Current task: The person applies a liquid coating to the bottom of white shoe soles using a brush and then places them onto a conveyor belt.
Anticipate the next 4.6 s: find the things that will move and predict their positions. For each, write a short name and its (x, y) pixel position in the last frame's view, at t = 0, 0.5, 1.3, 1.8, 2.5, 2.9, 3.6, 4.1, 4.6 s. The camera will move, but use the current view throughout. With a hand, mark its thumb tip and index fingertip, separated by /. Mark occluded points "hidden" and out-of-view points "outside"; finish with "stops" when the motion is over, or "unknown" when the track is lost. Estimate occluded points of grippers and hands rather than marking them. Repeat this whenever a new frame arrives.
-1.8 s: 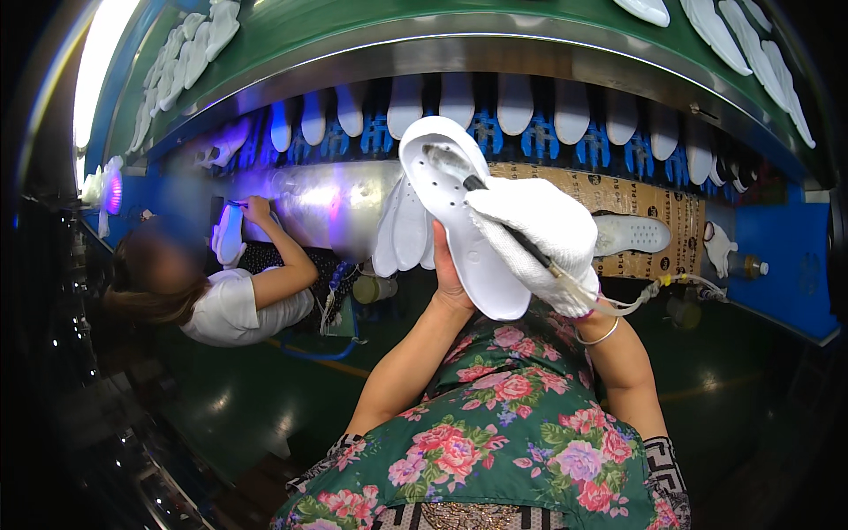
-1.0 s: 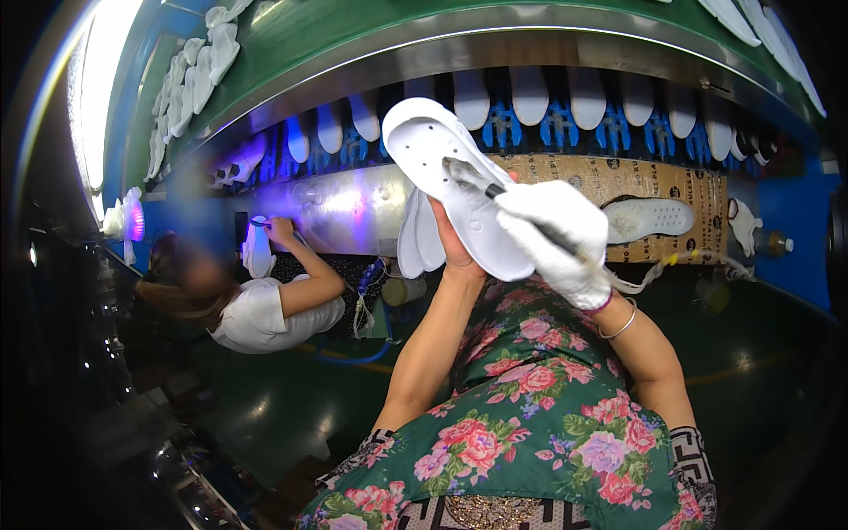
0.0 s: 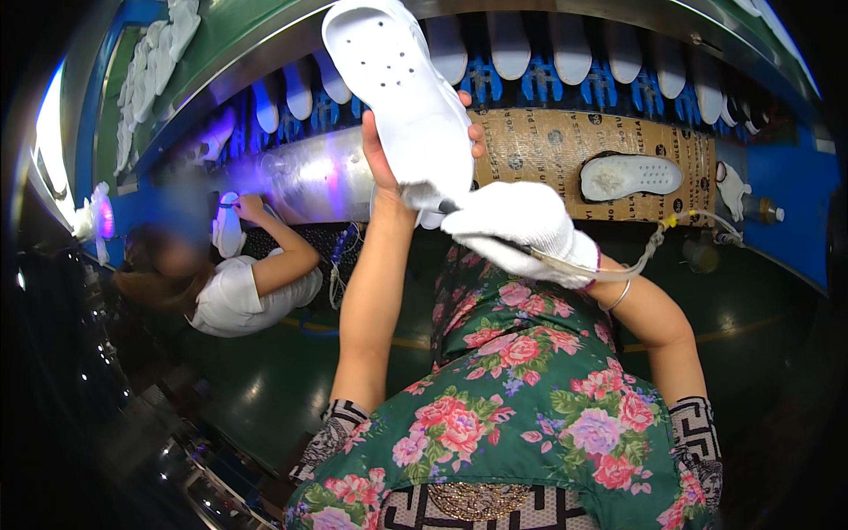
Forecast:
black-handled brush with feed tube: (460, 215) (451, 240) (465, 174) (591, 145) (553, 167) (565, 160) (532, 158) (545, 158) (568, 128)
white shoe sole: (404, 106) (397, 112) (421, 113) (314, 116) outside stops
white shoe sole: hidden hidden (183, 31) (183, 31) (183, 31) (183, 31) (160, 55) (136, 95) (319, 177)
left hand: (358, 114)/(451, 83) (337, 107)/(470, 100) (371, 119)/(443, 105) (305, 155)/(388, 71) outside outside (210, 39)/(198, 45) (183, 70)/(174, 71) (291, 134)/(296, 125)
right hand: (470, 234)/(460, 221) (467, 257)/(458, 241) (476, 190)/(469, 171) (601, 150)/(597, 135) (567, 164)/(562, 154) (577, 155)/(571, 146) (541, 145)/(536, 143) (555, 147)/(551, 144) (581, 119)/(571, 115)

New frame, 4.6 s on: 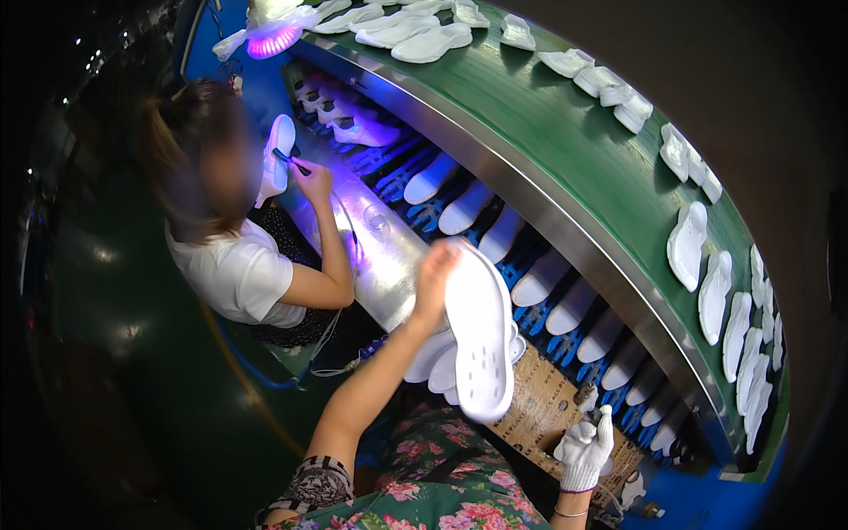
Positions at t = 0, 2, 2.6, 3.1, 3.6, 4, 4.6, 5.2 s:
black-handled brush with feed tube: (596, 415) (546, 434) (545, 427) (534, 442) (525, 435) (560, 426) (607, 380) (606, 415)
white shoe sole: (480, 331) (543, 390) (558, 372) (566, 373) (582, 385) (616, 344) (608, 365) (569, 412)
left hand: (457, 253)/(465, 251) (493, 349)/(547, 367) (487, 324)/(560, 381) (498, 312)/(566, 369) (553, 321)/(571, 357) (603, 277)/(620, 315) (567, 331)/(603, 334) (527, 390)/(561, 396)
right hand: (608, 415)/(604, 409) (545, 445)/(553, 435) (535, 445)/(544, 437) (530, 456)/(537, 449) (519, 453)/(522, 445) (570, 426)/(571, 414) (630, 386)/(625, 369) (600, 430)/(614, 419)

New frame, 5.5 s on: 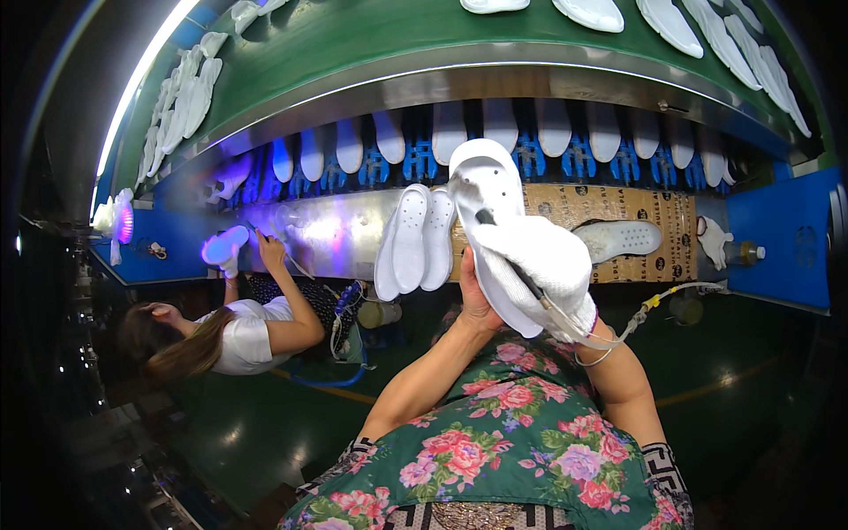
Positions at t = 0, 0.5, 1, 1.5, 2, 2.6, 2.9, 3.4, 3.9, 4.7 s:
black-handled brush with feed tube: (490, 228) (500, 214) (466, 246) (480, 241) (459, 282) (466, 273) (465, 265) (521, 165) (567, 227) (567, 236)
white shoe sole: (498, 232) (466, 213) (441, 189) (428, 185) (439, 185) (481, 179) (472, 171) (475, 217) (404, 159) hidden
left hand: (459, 245)/(507, 222) (427, 225)/(472, 194) (403, 213)/(467, 174) (387, 203)/(451, 164) (378, 185)/(467, 166) (397, 166)/(489, 162) (401, 157)/(484, 148) (434, 211)/(487, 203) (330, 201)/(435, 140) (257, 80)/(234, 81)
right hand: (502, 262)/(495, 228) (505, 231)/(505, 209) (474, 271)/(469, 252) (488, 264)/(481, 249) (473, 302)/(461, 289) (478, 299)/(469, 284) (477, 287)/(470, 272) (526, 185)/(520, 170) (577, 231)/(575, 218) (578, 236)/(574, 223)

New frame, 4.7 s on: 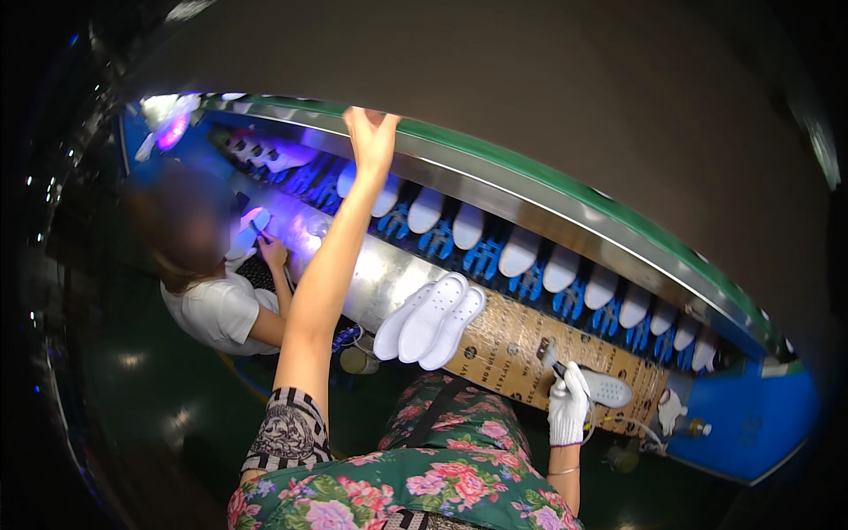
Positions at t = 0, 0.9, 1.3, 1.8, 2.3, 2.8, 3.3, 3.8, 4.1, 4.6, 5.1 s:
black-handled brush with feed tube: (560, 371) (578, 355) (531, 363) (522, 346) (510, 360) (495, 354) (468, 387) (480, 369) (479, 372) (465, 374) (556, 314)
white shoe sole: hidden (427, 332) (493, 392) (493, 357) (492, 365) (475, 342) (457, 317) (458, 304) (479, 304) (504, 315) (507, 170)
left hand: (394, 107)/(371, 88) (386, 261)/(398, 255) (473, 348)/(519, 364) (442, 320)/(510, 318) (442, 329)/(502, 327) (426, 309)/(481, 301) (396, 295)/(483, 303) (394, 272)/(481, 287) (422, 256)/(500, 278) (492, 273)/(508, 294) (490, 136)/(541, 147)
right hand: (570, 374)/(570, 363) (589, 357)/(587, 345) (539, 369)/(540, 359) (525, 363)/(531, 349) (513, 376)/(517, 363) (497, 377)/(495, 364) (471, 407)/(471, 396) (480, 388)/(477, 379) (479, 390)/(479, 378) (470, 395)/(463, 387) (575, 315)/(568, 302)

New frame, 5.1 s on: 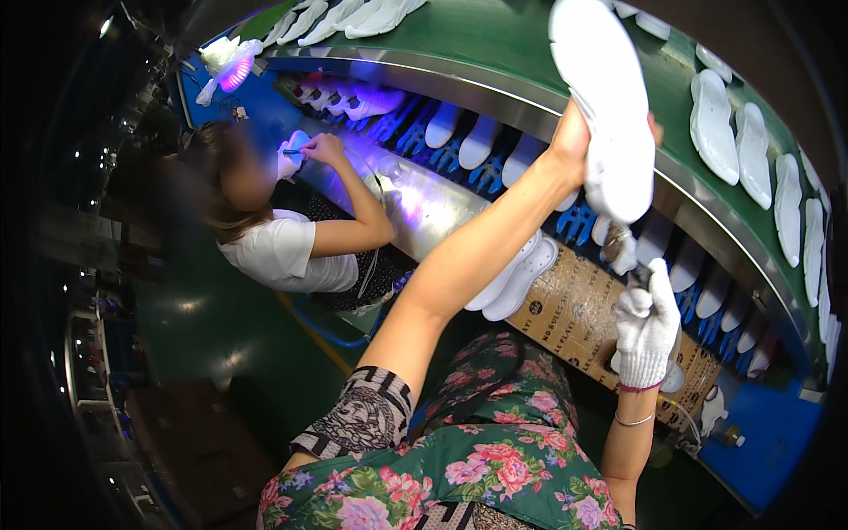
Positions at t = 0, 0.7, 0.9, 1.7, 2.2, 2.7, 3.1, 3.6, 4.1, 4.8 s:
black-handled brush with feed tube: (639, 274) (633, 283) (624, 280) (594, 301) (597, 290) (571, 314) (576, 316) (583, 307) (603, 309) (655, 338)
white shoe sole: (606, 106) (590, 277) (579, 280) (582, 273) (584, 243) (598, 224) (612, 234) (620, 237) (602, 233) (570, 264)
left hand: (586, 75)/(638, 92) (548, 284)/(606, 274) (531, 268)/(591, 276) (541, 263)/(598, 263) (529, 233)/(600, 233) (549, 202)/(616, 222) (564, 195)/(634, 230) (573, 189)/(634, 227) (569, 211)/(613, 230) (498, 279)/(586, 264)
right hand: (658, 278)/(652, 264) (638, 298)/(640, 279) (621, 300)/(634, 283) (594, 320)/(604, 301) (597, 313)/(602, 299) (578, 332)/(580, 319) (578, 336)/(584, 319) (581, 329)/(586, 314) (611, 311)/(611, 299) (662, 343)/(664, 331)

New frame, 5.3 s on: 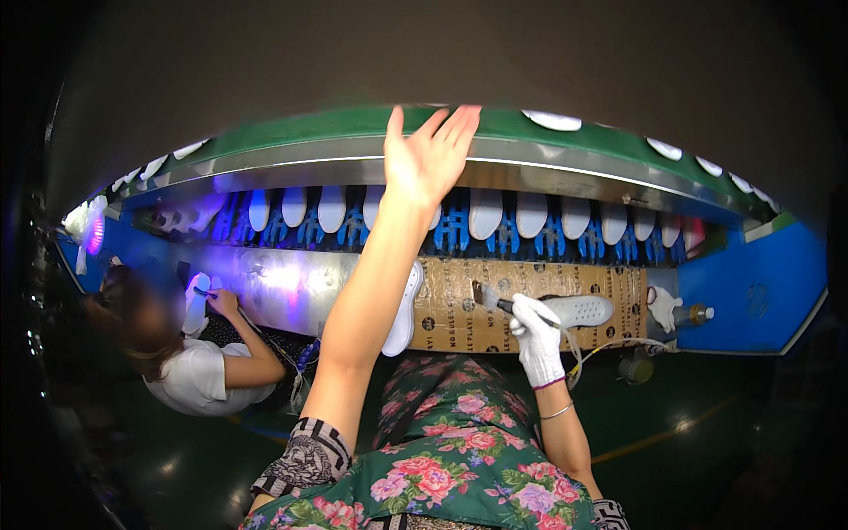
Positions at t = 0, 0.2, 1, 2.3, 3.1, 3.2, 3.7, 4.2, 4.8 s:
black-handled brush with feed tube: (510, 307) (507, 305) (514, 290) (446, 291) (417, 313) (405, 336) (414, 321) (407, 345) (417, 333)
white shoe sole: (410, 205) (422, 168) (453, 77) (453, 77) hidden hidden hidden hidden hidden
white shoe sole: (227, 177) (247, 205) (333, 309) (423, 321) (372, 281) (367, 275) (364, 258) (399, 266) (427, 281)
left hand: (395, 108)/(449, 106) (294, 143)/(301, 126) (306, 257)/(285, 224) (376, 298)/(443, 279) (330, 279)/(416, 266) (322, 281)/(407, 261) (308, 262)/(399, 245) (343, 227)/(426, 237) (426, 234)/(446, 262)
right hand: (518, 307)/(517, 298) (516, 303)/(514, 294) (526, 286)/(520, 274) (455, 308)/(451, 294) (427, 335)/(418, 323) (418, 350)/(411, 338) (425, 343)/(415, 334) (418, 363)/(407, 354) (427, 348)/(421, 339)

